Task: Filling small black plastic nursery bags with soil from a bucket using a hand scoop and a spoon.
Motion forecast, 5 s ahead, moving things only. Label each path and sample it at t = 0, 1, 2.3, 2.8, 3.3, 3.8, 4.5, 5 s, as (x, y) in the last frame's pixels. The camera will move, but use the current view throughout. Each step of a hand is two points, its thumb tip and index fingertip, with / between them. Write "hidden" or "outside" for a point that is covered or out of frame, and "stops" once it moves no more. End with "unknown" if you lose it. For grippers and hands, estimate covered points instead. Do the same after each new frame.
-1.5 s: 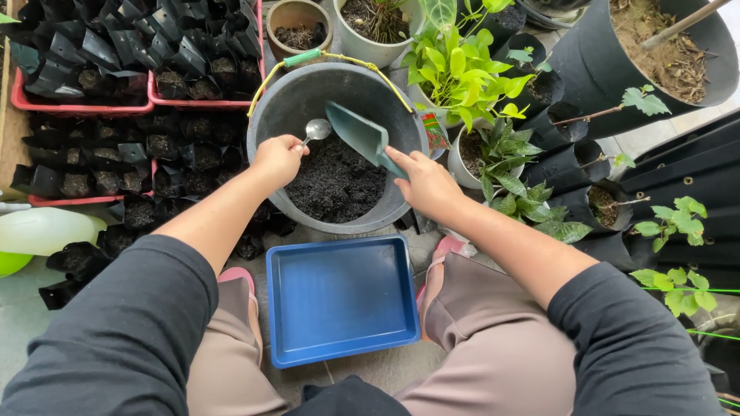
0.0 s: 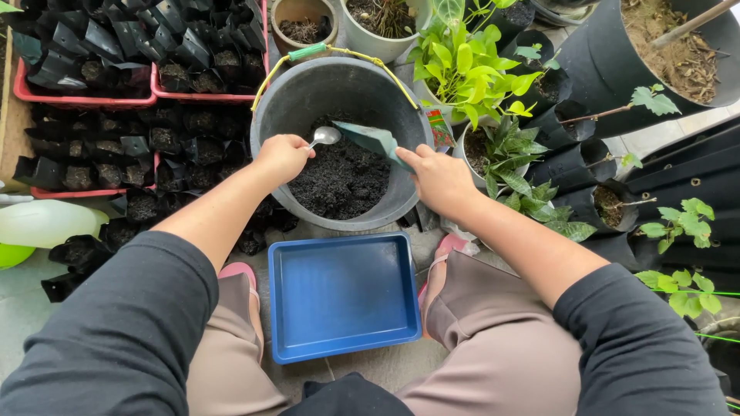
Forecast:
teal plastic hand scoop: (376, 142) (385, 168) (349, 192) stops
metal spoon: (323, 138) (314, 121) (335, 121) (402, 106) (389, 102) (386, 144) (366, 129) (370, 136)
left hand: (307, 152)/(312, 157) (290, 141)/(293, 147) (346, 150)/(344, 145) (329, 228)/(330, 216) (314, 223)/(327, 216) (274, 183)/(268, 150) (284, 192)/(286, 171) (286, 195)/(287, 177)
right hand: (417, 174)/(399, 152) (418, 181)/(421, 172) (353, 178)/(350, 161) (416, 158)/(411, 133) (413, 149)/(408, 131) (418, 158)/(402, 149) (392, 146)/(381, 136) (392, 146)/(389, 146)

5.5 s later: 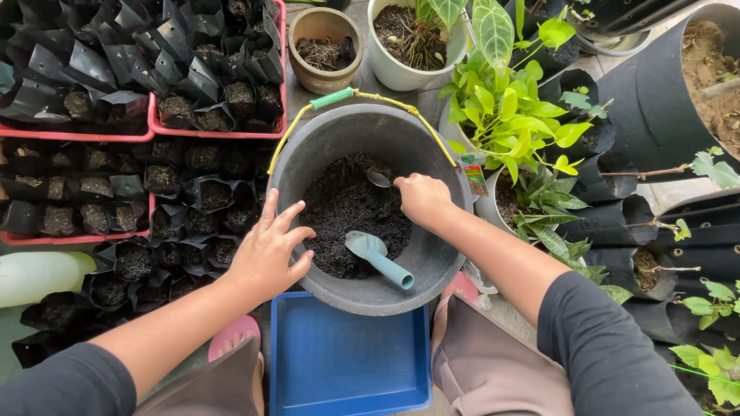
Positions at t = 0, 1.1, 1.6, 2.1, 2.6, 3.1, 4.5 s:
metal spoon: (382, 180) (378, 177) (385, 171) (383, 184) (401, 193) (397, 185) (392, 161)
right hand: (413, 196)/(401, 187) (407, 196)/(395, 186) (412, 195)/(400, 182) (406, 212)/(394, 195) (409, 216)/(410, 203) (410, 207)/(406, 194) (422, 195)/(405, 170)

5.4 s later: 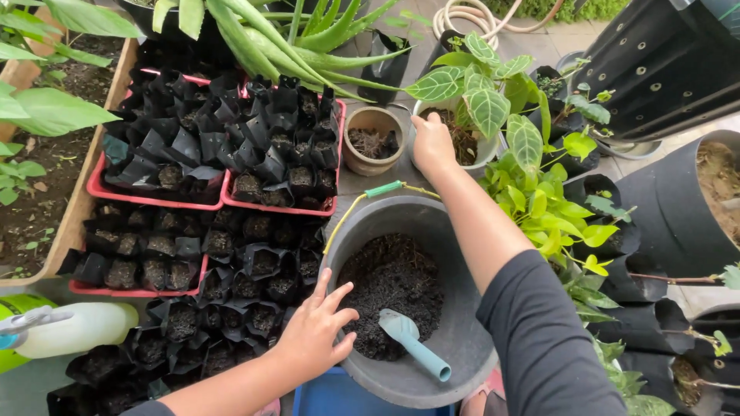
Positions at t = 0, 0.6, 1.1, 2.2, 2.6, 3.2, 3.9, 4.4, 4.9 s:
teal plastic hand scoop: (409, 340) (409, 340) (409, 340) (409, 340) (409, 340) (409, 340) (409, 340) (396, 332) (375, 309)
metal spoon: (453, 248) (471, 241) (416, 273) (416, 273) (426, 265) (416, 273) (434, 265) (444, 282) (448, 284)
left hand: (348, 334)/(351, 318) (343, 335)/(347, 317) (341, 337)/(344, 321) (344, 340)/(347, 325) (345, 341)/(346, 325) (344, 341)/(346, 325) (342, 341)/(347, 320) (405, 365)/(427, 364) (349, 319)/(359, 302)
right hand: (421, 133)/(413, 118) (498, 270)/(488, 248) (442, 285)/(430, 279) (437, 278)/(433, 280) (445, 274)/(445, 278) (439, 281)/(439, 286) (459, 277)/(454, 275) (482, 296)/(468, 289) (479, 293)/(473, 292)

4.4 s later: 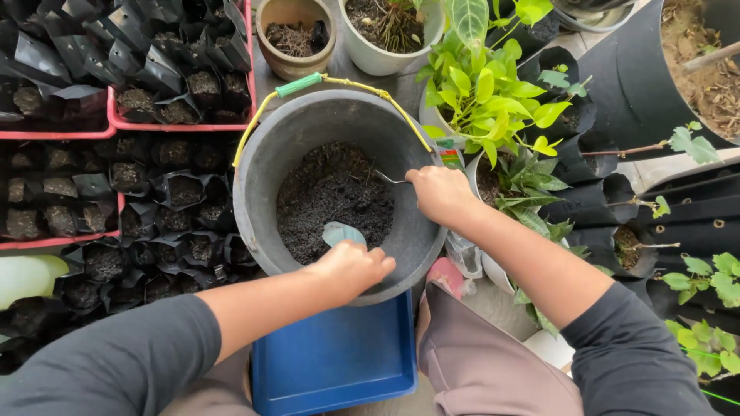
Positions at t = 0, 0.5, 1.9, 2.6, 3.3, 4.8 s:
teal plastic hand scoop: (345, 237) (316, 218) (295, 194) (298, 198) (300, 195) (290, 175)
metal spoon: (387, 178) (393, 180) (364, 175) (363, 182) (367, 182) (365, 136)
left hand: (357, 267)/(377, 262) (286, 231)/(297, 212) (259, 211)/(261, 207) (260, 211)/(263, 205) (259, 211)/(262, 206) (262, 191)/(264, 185)
right hand: (427, 186)/(413, 182) (425, 184)/(419, 184) (384, 188)/(380, 182) (384, 193)/(379, 187) (387, 192)/(382, 189) (385, 149)/(384, 154)

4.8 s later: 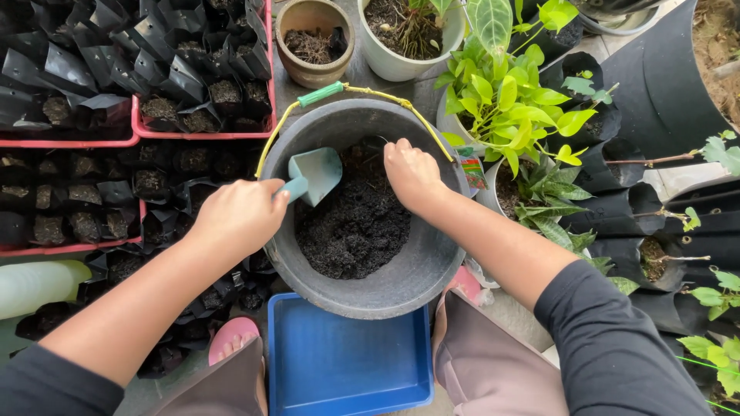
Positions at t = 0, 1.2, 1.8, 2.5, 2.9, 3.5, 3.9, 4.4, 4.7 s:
teal plastic hand scoop: (308, 179) (321, 184) (322, 188) (319, 182) (332, 187) (334, 188) (327, 188) (335, 190) (330, 179)
metal spoon: (380, 141) (368, 176) (384, 163) (369, 144) (386, 168) (376, 175) (391, 164) (376, 173) (371, 165)
left hand: (280, 195)/(282, 188) (298, 195)/(296, 191) (296, 199)/(295, 197) (289, 197)/(289, 194) (307, 201)/(305, 196) (308, 201)/(307, 197) (304, 198)/(302, 196) (307, 199)/(307, 197) (295, 202)/(296, 197)
right hand: (400, 154)/(399, 159) (397, 192)/(390, 181) (412, 178)/(406, 170) (412, 156)/(396, 150) (412, 179)/(408, 174) (404, 190)/(398, 179) (420, 180)/(417, 172) (407, 182)/(399, 177) (415, 175)/(405, 168)

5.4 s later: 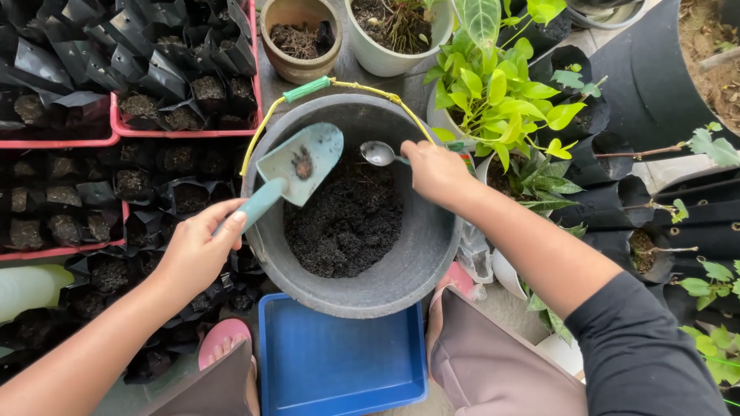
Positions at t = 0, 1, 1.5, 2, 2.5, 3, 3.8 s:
teal plastic hand scoop: (287, 176) (296, 179) (295, 176) (294, 172) (295, 165) (292, 165) (290, 159)
metal spoon: (383, 154) (373, 168) (367, 163) (358, 170) (351, 171) (348, 168) (365, 139)
right hand: (421, 167)/(409, 156) (400, 193)/(392, 177) (391, 188)/(385, 177) (386, 185)/(379, 176) (371, 190)/(365, 176) (363, 185)/(360, 174) (398, 156)/(385, 149)

